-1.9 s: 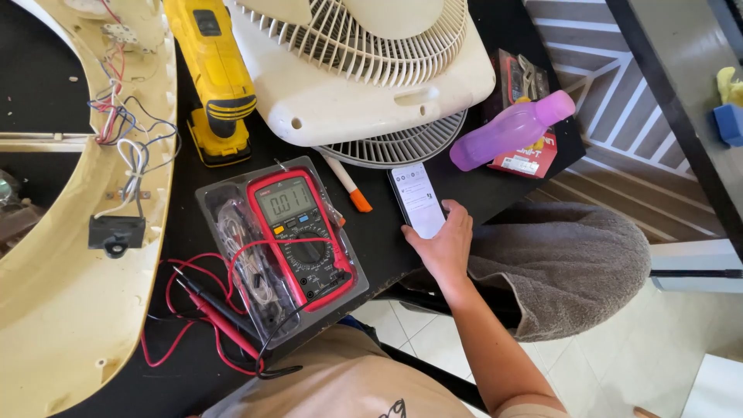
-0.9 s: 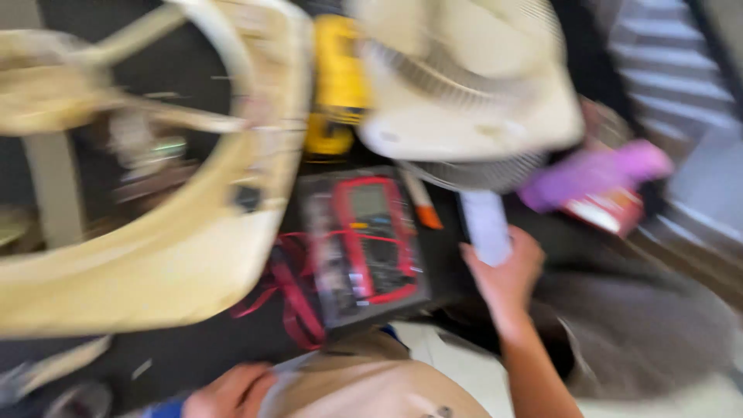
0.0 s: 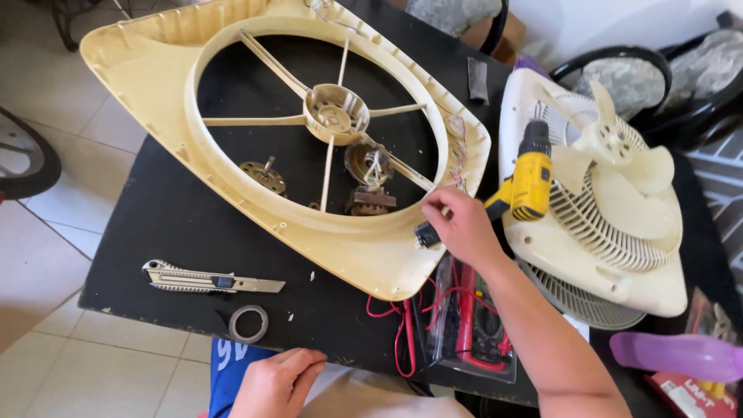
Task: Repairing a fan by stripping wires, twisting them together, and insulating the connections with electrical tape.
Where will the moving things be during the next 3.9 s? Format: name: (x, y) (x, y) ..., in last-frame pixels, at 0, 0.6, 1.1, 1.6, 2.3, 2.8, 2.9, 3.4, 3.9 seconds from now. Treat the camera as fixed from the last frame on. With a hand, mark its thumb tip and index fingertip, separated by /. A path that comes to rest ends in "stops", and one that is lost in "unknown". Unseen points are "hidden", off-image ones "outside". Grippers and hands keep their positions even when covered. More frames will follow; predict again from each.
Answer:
left hand: (322, 364)/(323, 359) (329, 271)/(328, 274) (392, 163)/(368, 172) (375, 171)/(372, 171) (374, 181)/(374, 175) (372, 184)/(372, 179) (371, 184)/(370, 179) (327, 227)/(324, 225) (247, 309)/(245, 303)
right hand: (424, 207)/(420, 209) (378, 164)/(370, 160) (386, 162)/(381, 158) (381, 170)/(373, 155) (380, 161)/(377, 160) (389, 161)/(375, 165) (389, 166)/(373, 169) (384, 163)/(378, 159) (391, 164)/(380, 163)

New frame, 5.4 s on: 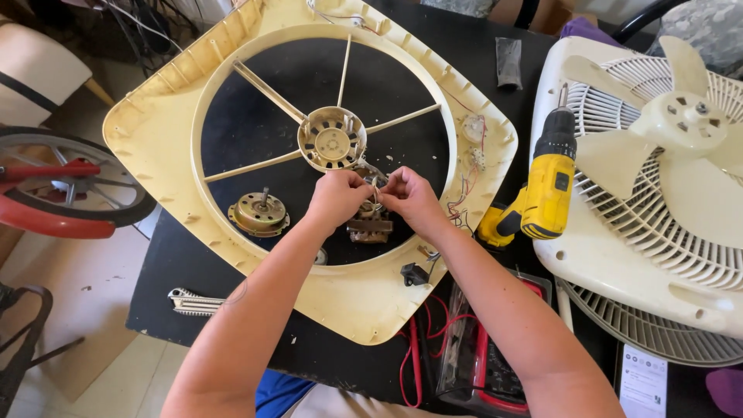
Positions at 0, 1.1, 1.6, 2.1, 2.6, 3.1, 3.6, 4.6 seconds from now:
left hand: (371, 189)/(368, 194) (369, 192)/(369, 198) (365, 195)/(368, 205) (366, 196)/(369, 203) (365, 195)/(367, 206) (363, 192)/(367, 199) (371, 203)/(366, 202) (371, 208)/(369, 200)

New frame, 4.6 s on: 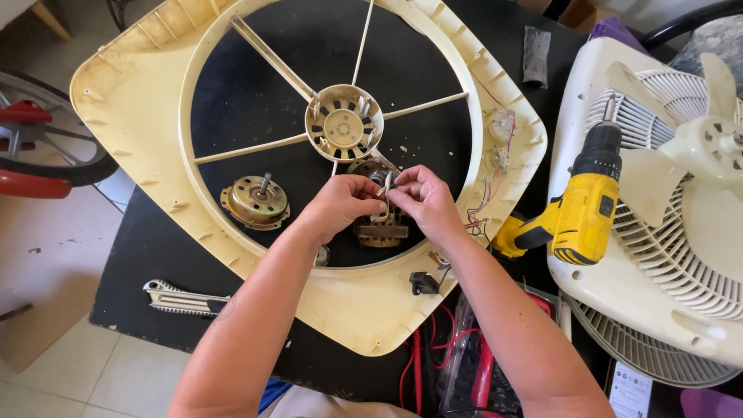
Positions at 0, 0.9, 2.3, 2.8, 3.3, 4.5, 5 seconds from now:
left hand: (386, 209)/(384, 198) (392, 205)/(384, 202) (382, 196)/(384, 205) (383, 214)/(381, 215) (382, 221)/(378, 220) (380, 205)/(385, 194) (383, 201)/(383, 200)
right hand: (389, 193)/(397, 183) (390, 194)/(405, 186) (396, 199)/(387, 210) (401, 203)/(390, 209) (400, 201)/(390, 198) (388, 200)/(384, 197) (384, 199)/(383, 198)

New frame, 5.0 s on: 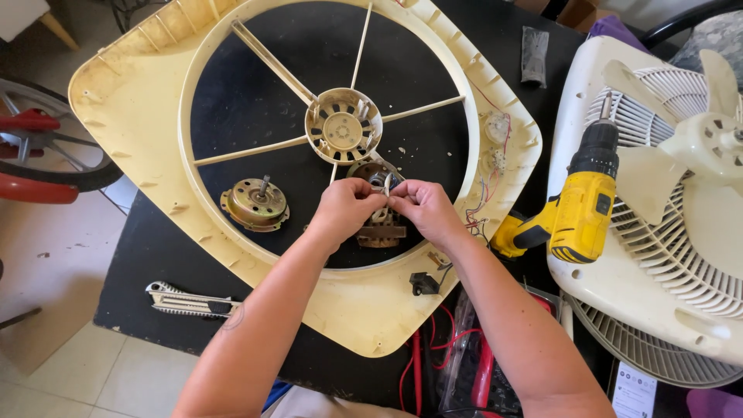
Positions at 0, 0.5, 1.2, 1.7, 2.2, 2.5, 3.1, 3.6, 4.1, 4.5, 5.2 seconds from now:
fan motor stator with white wire leads: (381, 217) (381, 215) (388, 215) (389, 219) (388, 223) (386, 225) (386, 223) (385, 201) (386, 205) (385, 209) (362, 226)
left hand: (382, 203)/(382, 202) (380, 196)/(382, 204) (381, 216)/(379, 208) (380, 223)/(371, 222) (381, 227)/(372, 226) (378, 227)/(370, 229) (382, 227)/(367, 225) (395, 224)/(378, 226) (389, 226)/(383, 224) (383, 236)/(381, 234) (221, 342)/(208, 340)
right hand: (383, 201)/(382, 200) (384, 201)/(386, 201) (388, 206)/(383, 200) (386, 202)/(377, 199) (382, 205)/(377, 207) (381, 207)/(376, 209) (382, 216)/(376, 210) (373, 236)/(379, 208) (377, 230)/(376, 209) (378, 230)/(379, 210) (374, 221)/(372, 215)

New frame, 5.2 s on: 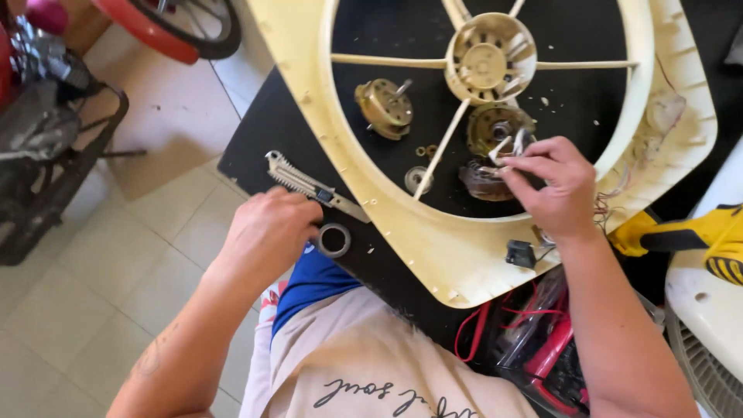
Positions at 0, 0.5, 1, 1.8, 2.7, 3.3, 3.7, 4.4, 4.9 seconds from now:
silver utility knife: (316, 188) (312, 186) (296, 200) (492, 183) (502, 190) (444, 227) (338, 207) (280, 177) (289, 179)
fan motor stator with white wire leads: (497, 166) (501, 168) (511, 180) (518, 178) (525, 174) (506, 177) stops
left hand: (321, 228)/(312, 222) (303, 208)/(317, 186) (272, 212)/(290, 185) (460, 192)/(474, 174) (476, 171)/(484, 157) (458, 248)/(450, 217) (334, 222)/(334, 198) (286, 195)/(269, 177) (303, 192)/(292, 165)
right hand: (501, 167)/(504, 160) (524, 170)/(525, 170) (541, 173)/(540, 177) (544, 180)/(548, 181) (528, 193)/(535, 196) (460, 231)/(467, 234) (454, 235)/(455, 220) (544, 166)/(536, 163) (606, 371)/(659, 365)

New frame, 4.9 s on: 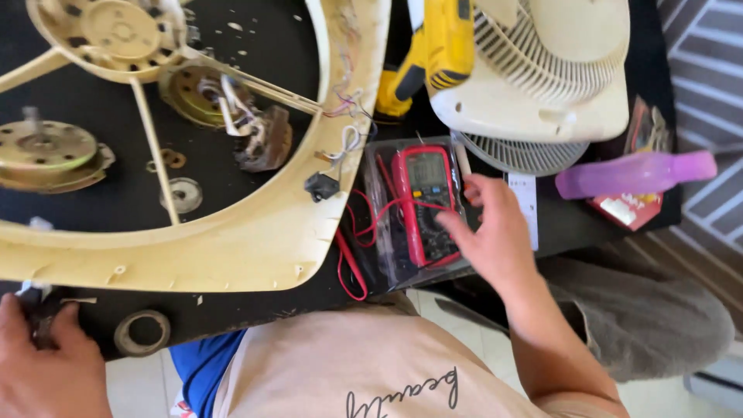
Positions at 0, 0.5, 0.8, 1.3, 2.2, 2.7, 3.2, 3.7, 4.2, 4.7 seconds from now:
silver utility knife: (37, 311) (37, 311) (38, 319) (27, 340) stops
red multimeter in clear plastic tray: (425, 209) (420, 206) (444, 199) (441, 212) stops
left hand: (64, 311)/(5, 302) (72, 315)/(3, 297) (48, 320)/(4, 312) (196, 204)/(187, 194) (222, 91)/(219, 93) (212, 104)/(218, 108) (233, 122)/(239, 110) (183, 117)/(189, 105) (135, 369)/(120, 364) (148, 355)/(129, 331)
right hand: (439, 216)/(462, 180) (460, 217)/(462, 205) (480, 211)/(482, 206) (368, 173)/(368, 158) (242, 103)/(243, 104) (228, 99)/(229, 107) (231, 99)/(241, 108) (246, 109)/(252, 116) (251, 110)/(257, 109) (246, 107)/(244, 105)

